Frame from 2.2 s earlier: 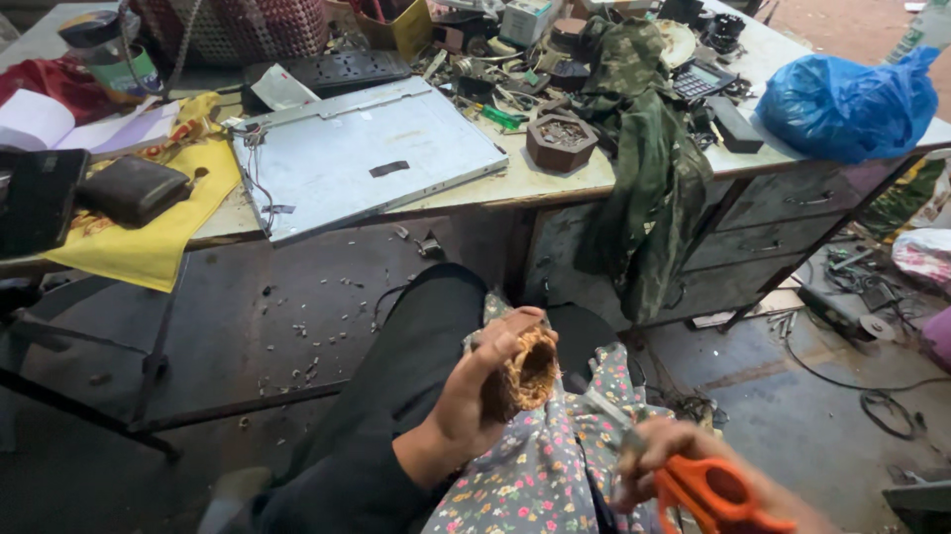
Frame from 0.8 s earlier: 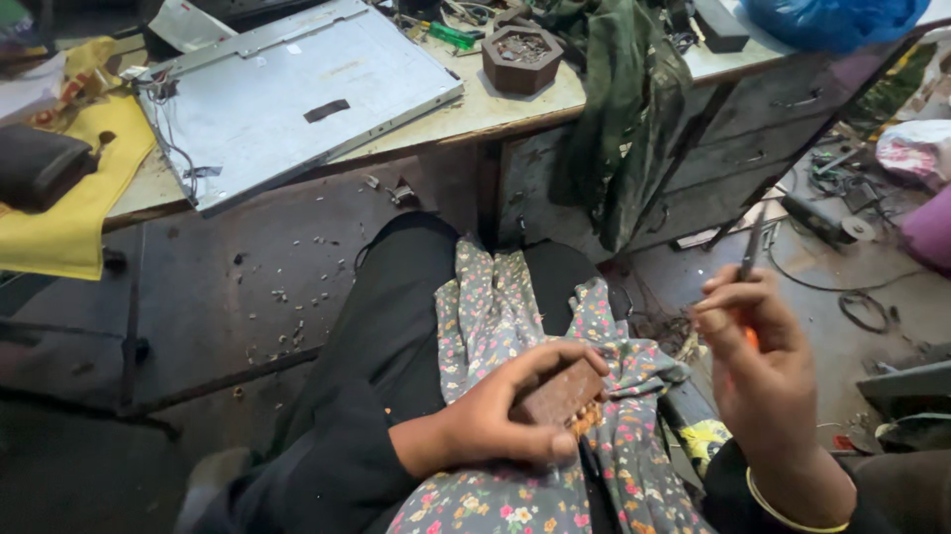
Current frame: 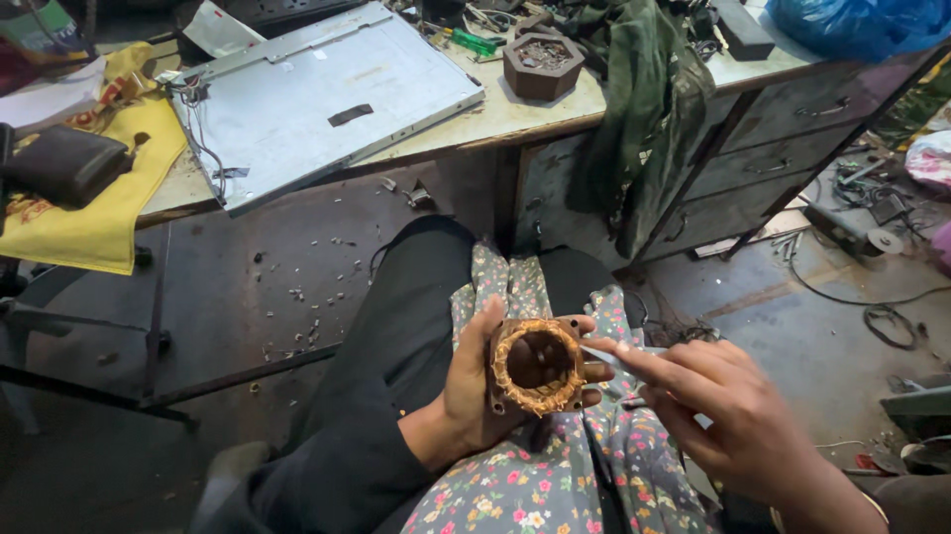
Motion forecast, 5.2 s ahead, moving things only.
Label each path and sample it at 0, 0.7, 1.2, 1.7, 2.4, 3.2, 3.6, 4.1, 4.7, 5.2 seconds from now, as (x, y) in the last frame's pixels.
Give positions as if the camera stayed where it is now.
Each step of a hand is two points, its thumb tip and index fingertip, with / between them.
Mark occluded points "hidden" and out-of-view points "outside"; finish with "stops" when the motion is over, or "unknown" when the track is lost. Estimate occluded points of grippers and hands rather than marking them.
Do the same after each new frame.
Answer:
motor stator with copper windings: (536, 366) (542, 372) (550, 390) (556, 395) (536, 358) (535, 358) (546, 371) (552, 385) (531, 356) (528, 353)
orange-handled scissors: (632, 366) (625, 401) (612, 419) (613, 432) (600, 408) (603, 387) (610, 407) (585, 445) (595, 400) (591, 390)
left hand: (485, 294)/(590, 322) (509, 306)/(593, 317) (540, 330)/(592, 343) (551, 332)/(605, 361) (505, 295)/(578, 328) (502, 295)/(573, 327) (527, 311)/(579, 336) (533, 319)/(589, 351) (494, 296)/(568, 322) (489, 296)/(569, 319)
right hand: (652, 400)/(621, 345) (671, 443)/(628, 395) (659, 453)/(608, 412) (663, 462)/(610, 428) (619, 433)/(593, 396) (620, 412)/(601, 381) (656, 439)/(607, 405) (620, 483)/(583, 445) (615, 430)/(593, 389) (608, 427)/(592, 383)

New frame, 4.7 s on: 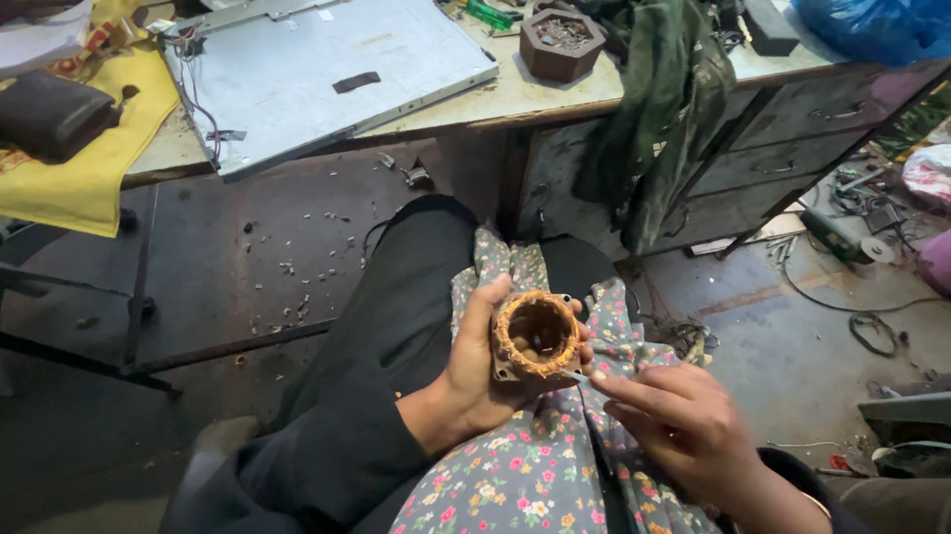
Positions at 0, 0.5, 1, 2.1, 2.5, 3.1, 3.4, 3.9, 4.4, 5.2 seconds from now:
motor stator with copper windings: (535, 338) (533, 335) (525, 326) (528, 332) (530, 328) (530, 326) (530, 331) (536, 342) (520, 324) (508, 323)
orange-handled scissors: (597, 386) (593, 376) (600, 384) (615, 359) (624, 364) (606, 367) (618, 366) (612, 368) (588, 414) (567, 383)
left hand: (502, 275)/(575, 305) (496, 275)/(577, 303) (467, 285)/(547, 289) (459, 292)/(544, 292) (474, 278)/(560, 300) (475, 272)/(561, 298) (471, 288)/(551, 303) (473, 307)/(551, 294) (455, 277)/(545, 291) (436, 283)/(538, 296)
right hand: (615, 416)/(597, 374) (608, 413)/(595, 368) (595, 402)/(595, 360) (615, 374)/(622, 362) (626, 391)/(637, 364) (603, 388)/(610, 365) (616, 397)/(623, 374) (608, 391)/(617, 364) (612, 424)/(593, 366) (571, 410)/(573, 354)

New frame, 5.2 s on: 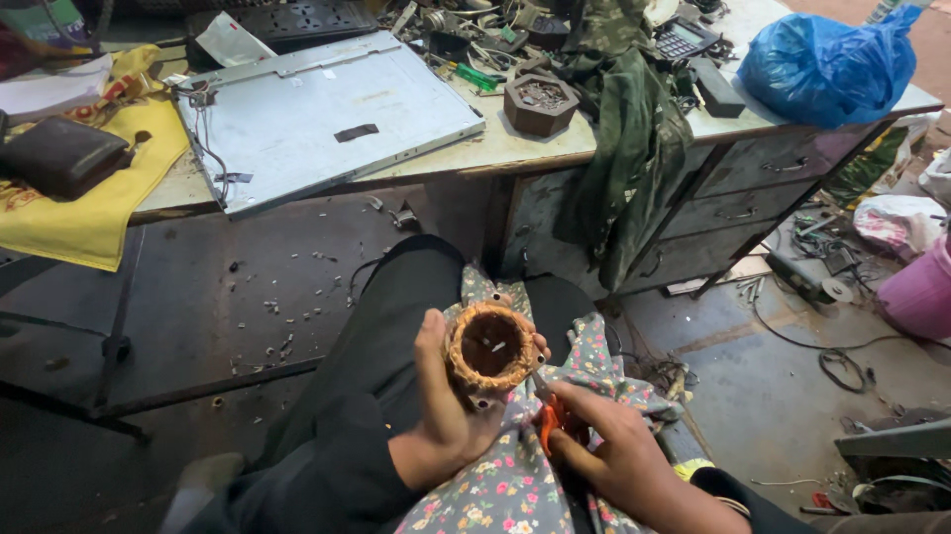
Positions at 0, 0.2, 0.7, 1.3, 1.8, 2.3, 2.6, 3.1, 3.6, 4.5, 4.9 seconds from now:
motor stator with copper windings: (490, 349) (489, 346) (500, 346) (532, 389) (518, 363) (525, 367) (520, 364) (519, 361) (515, 362) (514, 361) (516, 368)
orange-handled scissors: (547, 409) (547, 409) (575, 383) (622, 375) (592, 391) (589, 407) (580, 415) (588, 414) (576, 404) (595, 389) (616, 403)
left hand: (425, 311)/(518, 323) (430, 301)/(512, 305) (440, 305)/(515, 311) (511, 319)/(576, 370) (483, 301)/(553, 335) (491, 311)/(544, 336) (483, 309)/(546, 339) (477, 301)/(551, 327) (473, 323)/(523, 307) (514, 356)/(526, 302) (479, 324)/(537, 308)
right hand: (551, 436)/(552, 381) (552, 439)/(556, 386) (576, 394)/(582, 365) (596, 398)/(600, 367) (583, 421)/(597, 351) (579, 443)/(586, 370) (574, 462)/(574, 402) (584, 461)/(583, 377) (569, 436)/(582, 382) (584, 424)/(595, 376) (595, 435)/(603, 379)

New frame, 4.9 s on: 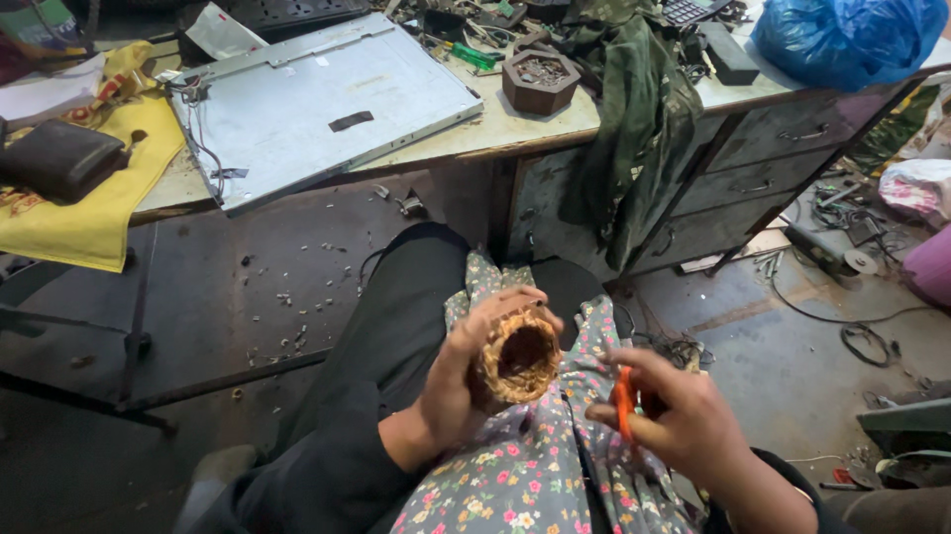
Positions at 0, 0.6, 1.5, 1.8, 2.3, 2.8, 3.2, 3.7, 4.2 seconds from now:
motor stator with copper windings: (514, 357) (524, 416) (535, 399) (524, 378) (518, 358) (529, 368) (534, 370) (506, 356) (534, 389)
orange-handled scissors: (621, 389) (600, 443) (601, 393) (620, 384) (596, 409) (590, 417) (556, 438) (594, 454) (595, 491)
left hand: (473, 315)/(536, 295) (479, 345)/(586, 388) (496, 336)/(579, 349) (485, 312)/(573, 331) (483, 290)/(553, 310) (502, 304)/(563, 327) (536, 352)/(549, 316) (463, 320)/(518, 289) (524, 365)/(560, 329)
right hand: (601, 421)/(607, 364) (621, 478)/(582, 452) (600, 418)/(594, 348) (608, 415)/(611, 341) (616, 428)/(593, 401) (619, 443)/(585, 406) (601, 452)/(568, 422) (584, 455)/(582, 412) (571, 448)/(562, 423)

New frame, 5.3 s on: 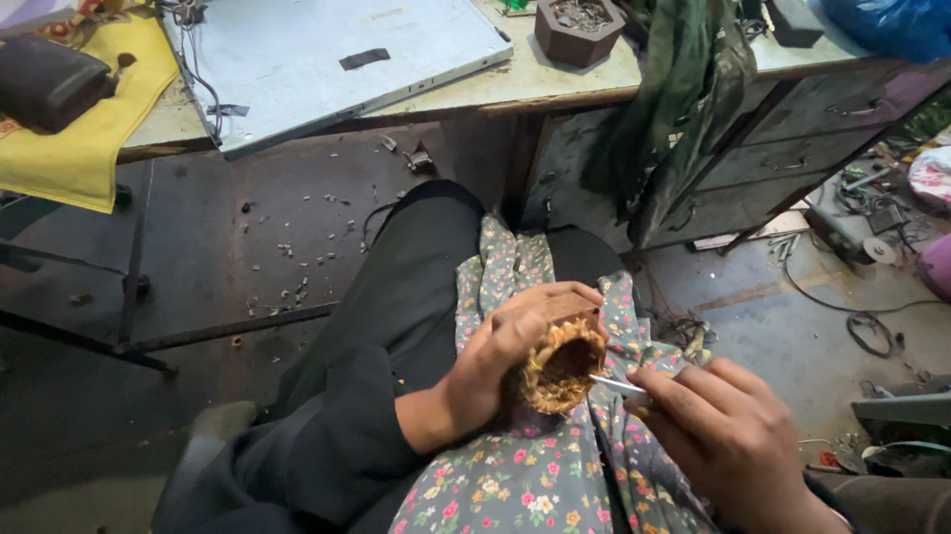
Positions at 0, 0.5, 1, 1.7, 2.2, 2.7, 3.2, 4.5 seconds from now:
motor stator with copper windings: (557, 362) (552, 355) (566, 383) (581, 415) (566, 387) (573, 400) (581, 419) (588, 408)
orange-handled scissors: (642, 395) (645, 392) (657, 398) (649, 441) (632, 423) (638, 430) (649, 409) (642, 324)
left hand: (536, 318)/(592, 300) (509, 282)/(598, 299) (534, 316)/(615, 323) (574, 423)/(630, 384) (562, 413)/(603, 334) (585, 454)/(603, 342) (577, 395)/(626, 372) (617, 436)/(627, 389)
right hand: (634, 408)/(638, 372) (642, 413)/(645, 375) (660, 424)/(663, 389) (650, 461)/(641, 416) (620, 443)/(633, 412) (635, 456)/(635, 425) (625, 426)/(660, 408) (629, 300)/(636, 229)

